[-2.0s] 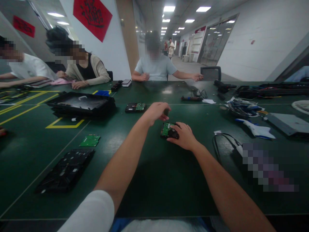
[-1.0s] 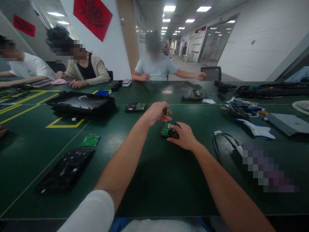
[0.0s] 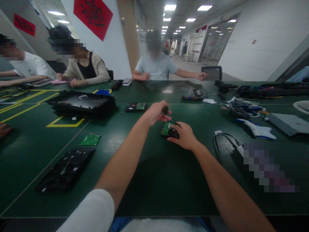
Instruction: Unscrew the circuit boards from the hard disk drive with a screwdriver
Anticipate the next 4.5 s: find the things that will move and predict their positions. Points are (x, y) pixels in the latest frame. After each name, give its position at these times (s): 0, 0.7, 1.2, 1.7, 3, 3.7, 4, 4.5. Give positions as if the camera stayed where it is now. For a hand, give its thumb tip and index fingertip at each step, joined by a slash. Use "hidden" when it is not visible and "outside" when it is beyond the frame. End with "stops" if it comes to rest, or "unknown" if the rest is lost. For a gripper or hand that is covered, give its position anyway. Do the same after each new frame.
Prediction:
left hand: (168, 104)/(169, 107) (168, 104)/(170, 106) (170, 104)/(170, 109) (175, 107)/(171, 112) (170, 108)/(172, 112) stops

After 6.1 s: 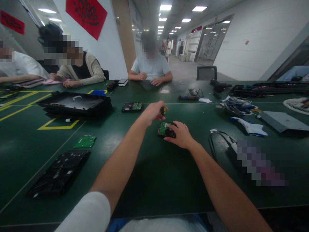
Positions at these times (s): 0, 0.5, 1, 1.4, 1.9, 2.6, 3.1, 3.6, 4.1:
left hand: (165, 104)/(167, 109) (165, 104)/(167, 109) (166, 105)/(168, 110) (165, 104)/(166, 108) (165, 104)/(166, 108) (164, 105)/(166, 108) (164, 105)/(167, 109) (163, 104)/(167, 110) (163, 101)/(165, 99)

